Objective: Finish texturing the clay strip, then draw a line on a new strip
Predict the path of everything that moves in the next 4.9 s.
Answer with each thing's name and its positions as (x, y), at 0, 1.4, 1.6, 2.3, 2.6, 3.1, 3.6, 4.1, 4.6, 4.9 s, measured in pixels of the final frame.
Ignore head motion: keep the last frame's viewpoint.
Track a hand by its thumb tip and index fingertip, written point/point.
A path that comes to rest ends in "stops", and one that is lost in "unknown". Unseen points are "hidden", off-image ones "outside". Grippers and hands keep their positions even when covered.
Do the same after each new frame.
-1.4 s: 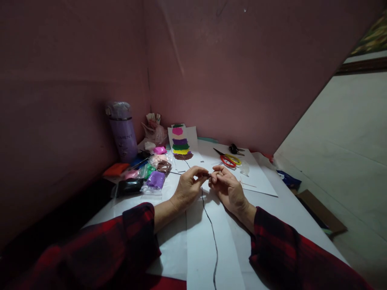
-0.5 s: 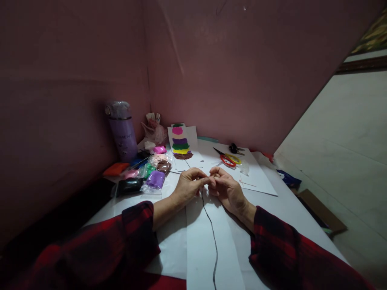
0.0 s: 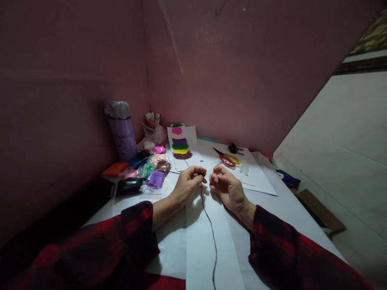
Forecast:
small lump of dark brown clay: (204, 180) (202, 171) (202, 171) (201, 169) (201, 169) (205, 173) (186, 170) hidden hidden hidden
left hand: (207, 176)/(206, 173) (204, 171)/(200, 174) (203, 172)/(200, 174) (202, 170)/(199, 172) (203, 171)/(201, 173) (206, 175)/(205, 175) (199, 164)/(192, 167) (196, 166)/(193, 166) (197, 162)/(197, 165) (206, 171)/(203, 169)
right hand: (216, 176)/(216, 170) (218, 167)/(210, 165) (218, 168)/(210, 165) (220, 166)/(215, 159) (219, 166)/(214, 160) (219, 167)/(212, 160) (211, 183)/(201, 165) (211, 185)/(200, 165) (208, 179)/(206, 180) (208, 179)/(205, 175)

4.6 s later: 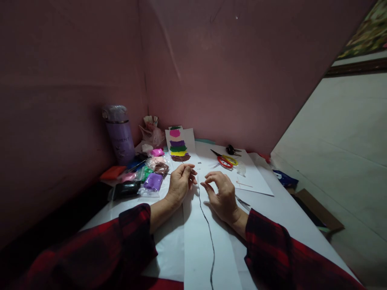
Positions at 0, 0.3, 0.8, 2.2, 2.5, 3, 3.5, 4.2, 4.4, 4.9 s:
left hand: (194, 164)/(195, 167) (204, 173)/(200, 171) (191, 166)/(189, 171) (200, 173)/(202, 168) (188, 167)/(188, 165) (185, 165)/(186, 164) (187, 165)/(188, 165) stops
right hand: (206, 181)/(203, 182) (206, 181)/(203, 177) (209, 172)/(210, 173) (207, 176)/(208, 174) (206, 177)/(207, 176) (203, 185)/(203, 184) (203, 186)/(203, 185) (203, 184)/(203, 184) stops

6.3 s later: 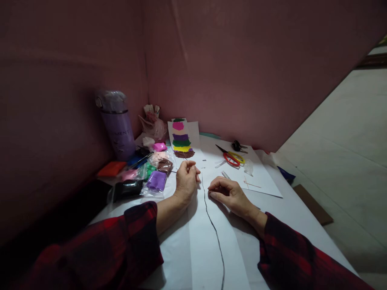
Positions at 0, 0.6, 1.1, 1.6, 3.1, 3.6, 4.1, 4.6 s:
right hand: (211, 192)/(211, 191) (212, 192)/(212, 190) (212, 189)/(213, 186) (212, 190)/(213, 188) (216, 195)/(213, 195) (222, 197)/(214, 201) (221, 197)/(212, 201) (210, 186)/(203, 180)

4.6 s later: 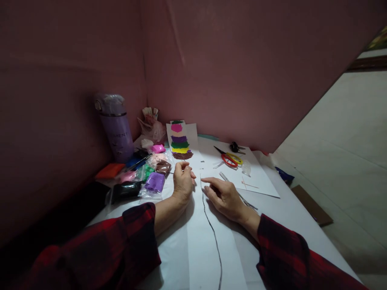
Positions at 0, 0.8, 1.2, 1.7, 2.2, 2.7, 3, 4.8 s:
right hand: (209, 187)/(202, 181) (208, 170)/(207, 167) (205, 171)/(201, 170) (205, 172)/(200, 171) (204, 172)/(200, 172) (204, 173)/(200, 172) (205, 171)/(202, 169) (210, 170)/(209, 168)

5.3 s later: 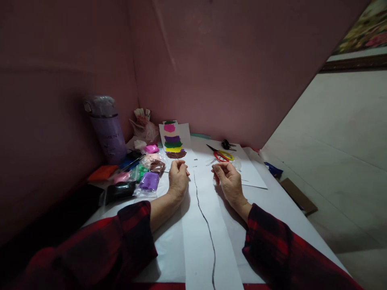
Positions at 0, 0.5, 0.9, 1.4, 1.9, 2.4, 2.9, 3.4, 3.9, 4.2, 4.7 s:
left hand: (185, 165)/(184, 162) (188, 163)/(187, 161) (177, 156)/(177, 153) (180, 162)/(180, 160) (180, 163)/(181, 160) (181, 164)/(182, 161) (184, 165)/(186, 166) (190, 167)/(190, 175) (201, 176)/(201, 181) (199, 177)/(200, 179) (197, 173)/(198, 177)
right hand: (213, 166)/(215, 167) (213, 171)/(215, 168) (211, 173)/(212, 171) (210, 174)/(209, 171) (213, 175)/(208, 173) (208, 178)/(210, 178) (211, 178)/(221, 190) (217, 172)/(217, 179) (205, 182)/(204, 174) (204, 187)/(200, 170) (215, 179)/(207, 167)

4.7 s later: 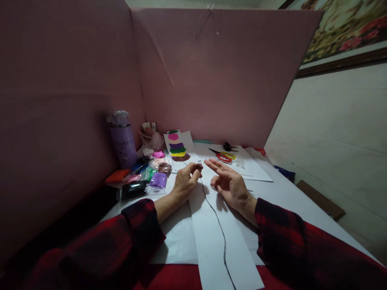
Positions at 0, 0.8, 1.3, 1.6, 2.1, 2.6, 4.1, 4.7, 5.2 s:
small lump of dark brown clay: (200, 168) (201, 170) (201, 170) (205, 173) (206, 173) (208, 171) (204, 173) stops
left hand: (201, 167)/(202, 171) (203, 169)/(201, 179) (203, 170)/(200, 180) (204, 172)/(202, 176) (206, 174)/(208, 173) (206, 173)/(210, 170) (205, 170)/(206, 168) (206, 169)/(202, 172) (205, 169)/(205, 170)
right hand: (216, 170)/(209, 161) (213, 170)/(205, 162) (214, 169)/(206, 162) (210, 170)/(210, 166) (210, 170)/(211, 173) (209, 174)/(211, 173) (215, 167)/(215, 173) (207, 174)/(208, 175) (205, 176)/(207, 178)

